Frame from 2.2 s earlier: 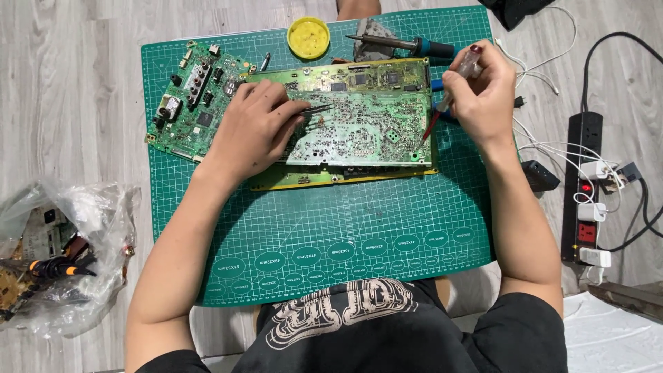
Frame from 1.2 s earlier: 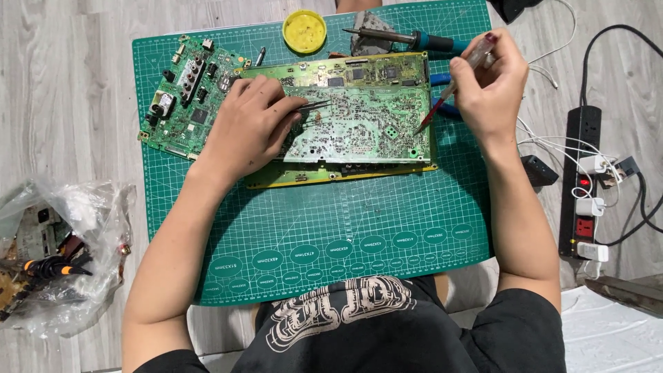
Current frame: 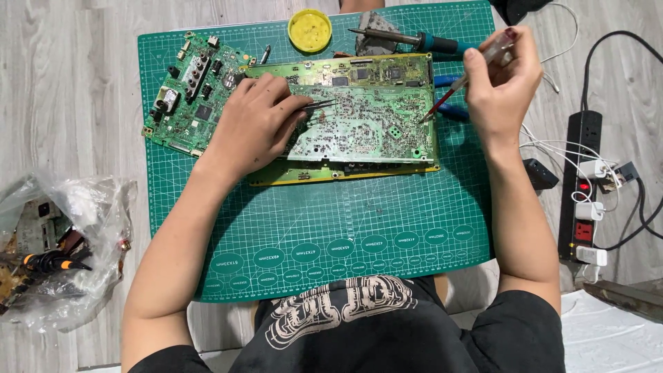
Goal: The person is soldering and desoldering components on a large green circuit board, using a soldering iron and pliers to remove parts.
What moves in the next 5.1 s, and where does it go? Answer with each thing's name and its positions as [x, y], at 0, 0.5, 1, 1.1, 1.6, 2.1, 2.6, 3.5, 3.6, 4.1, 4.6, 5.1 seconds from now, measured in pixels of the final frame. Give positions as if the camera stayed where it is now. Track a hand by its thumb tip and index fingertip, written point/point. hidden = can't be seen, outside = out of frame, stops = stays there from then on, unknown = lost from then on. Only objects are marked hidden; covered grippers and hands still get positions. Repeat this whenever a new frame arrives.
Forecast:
clear and red tester screwdriver: [465, 78] [461, 78] [457, 79] [462, 74] [462, 78] [459, 87] [465, 83] [466, 81] [463, 83] [463, 85] [459, 81] [455, 88]
right hand: [472, 50]/[483, 50] [461, 50]/[473, 49] [454, 53]/[470, 51] [462, 47]/[480, 45] [460, 53]/[479, 48] [455, 59]/[469, 53] [460, 57]/[479, 47] [465, 54]/[471, 56] [462, 54]/[469, 57] [464, 54]/[469, 58] [459, 56]/[483, 16] [453, 60]/[465, 23]

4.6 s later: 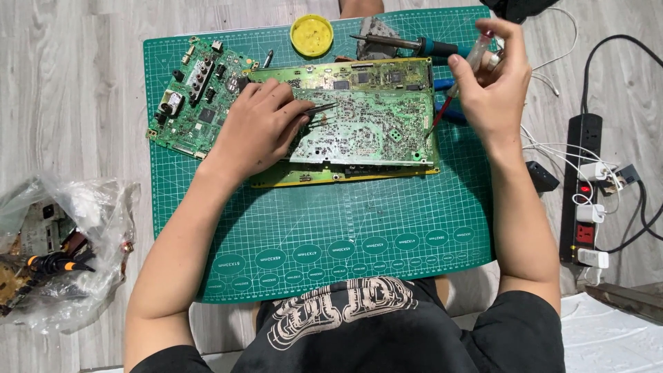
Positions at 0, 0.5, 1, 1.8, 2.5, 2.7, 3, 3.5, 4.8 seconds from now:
clear and red tester screwdriver: [458, 84] [454, 91] [450, 91] [452, 90] [453, 89] [453, 89] [450, 89] [450, 90] [416, 111]
right hand: [458, 59]/[480, 21] [451, 63]/[463, 27] [446, 65]/[460, 29] [451, 62]/[465, 26] [447, 63]/[465, 29] [448, 65]/[463, 28] [447, 67]/[459, 31] [451, 61]/[472, 22] [421, 106]/[435, 94]

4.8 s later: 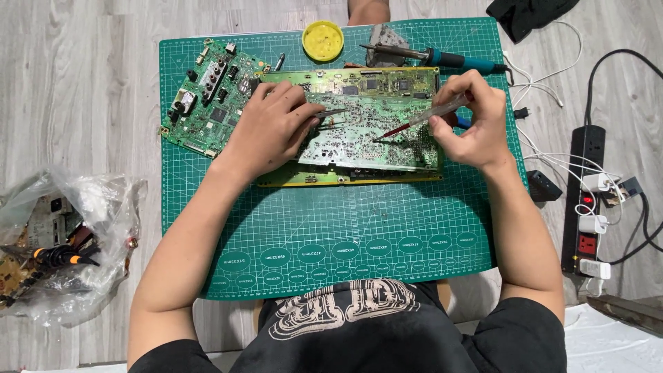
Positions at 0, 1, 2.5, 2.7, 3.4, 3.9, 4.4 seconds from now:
metal tweezers: [324, 114] [325, 116] [288, 84] [286, 83] [284, 80] [282, 78] [280, 74]
clear and red tester screwdriver: [423, 117] [417, 128] [453, 65] [456, 66] [461, 67] [463, 69] [459, 73]
left hand: [319, 117]/[316, 112] [320, 118]/[319, 113] [285, 92]/[284, 85] [283, 91]/[280, 84] [280, 87]/[281, 79] [280, 84]/[281, 77] [278, 83]/[278, 74]
right hand: [428, 112]/[442, 101] [432, 121]/[438, 121] [458, 89]/[459, 74] [460, 89]/[461, 75] [466, 92]/[471, 75] [465, 94]/[471, 78] [463, 97]/[465, 86]

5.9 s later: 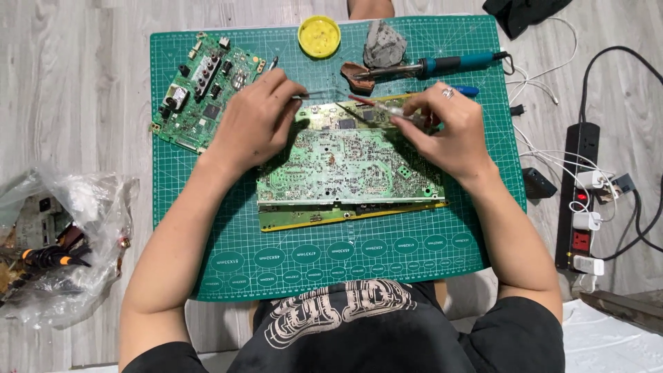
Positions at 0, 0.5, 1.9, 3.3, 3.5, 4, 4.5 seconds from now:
metal tweezers: [306, 96] [313, 120] [295, 84] [296, 74] [297, 73] [295, 79] [284, 70]
clear and red tester screwdriver: [394, 111] [379, 131] [280, 82] [280, 67] [286, 68] stops
teal-handled soldering iron: [427, 67] [427, 67] [438, 52] [435, 30] [434, 29] [435, 24] [427, 28]
left hand: [295, 100]/[297, 92] [328, 127]/[325, 115] [293, 91]/[302, 67] [294, 91]/[296, 82] [292, 84]/[297, 79] [292, 83]/[299, 78] [308, 101]/[300, 109]
right hand: [395, 115]/[406, 111] [384, 137]/[403, 139] [455, 65]/[450, 45] [444, 51]/[446, 34] [443, 53]/[444, 33] [449, 58]/[451, 37] [458, 106]/[461, 99]

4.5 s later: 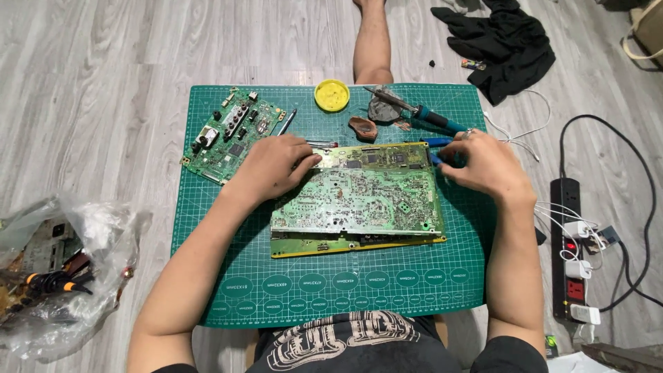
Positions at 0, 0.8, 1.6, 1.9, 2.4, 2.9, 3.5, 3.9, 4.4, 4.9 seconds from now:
large green circuit board with metal edge: [355, 203] [343, 204] [352, 181] [357, 109] [379, 113] [371, 136] [356, 140] [332, 131] stops
blue-handled cutting pliers: [436, 150] [438, 152] [478, 107] [449, 131] [429, 141] [430, 142] [424, 152] [406, 170] [385, 170] [385, 172]
left hand: [312, 158]/[305, 165] [317, 160]/[314, 164] [307, 148]/[308, 162] [291, 117]/[300, 125] [307, 131]/[314, 146] [327, 164]/[374, 171] [294, 130]/[374, 159] [281, 124]/[361, 146] [282, 131]/[352, 141] [296, 147]/[355, 150]
right hand: [444, 165]/[446, 159] [451, 159]/[460, 147] [492, 118]/[488, 106] [448, 131]/[437, 118] [400, 163]/[416, 145] [394, 164]/[415, 141] [389, 165]/[404, 147] [408, 177]/[406, 144] [385, 176]/[388, 146] [380, 177]/[387, 147]

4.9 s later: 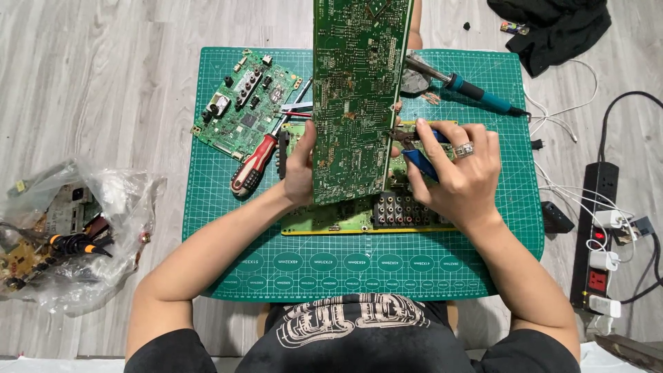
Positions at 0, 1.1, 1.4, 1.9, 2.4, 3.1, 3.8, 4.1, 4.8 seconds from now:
blue-handled cutting pliers: [416, 145] [420, 148] [420, 149] [418, 149] [419, 148] [419, 150] [415, 163] [415, 165] [420, 148]
left hand: [316, 114]/[379, 121] [328, 117]/[375, 128] [322, 130]/[382, 134] [312, 128]/[383, 137] [317, 127]/[385, 141] [323, 137]/[379, 123] [319, 117]/[388, 132] [307, 111]/[382, 129] [315, 129]/[379, 123]
right hand: [405, 152]/[415, 118] [408, 154]/[416, 121] [409, 160]/[419, 125] [408, 159]/[417, 122] [409, 161]/[417, 123] [411, 159]/[413, 133] [420, 162]/[400, 154] [422, 162]/[400, 171] [401, 160]/[410, 120]

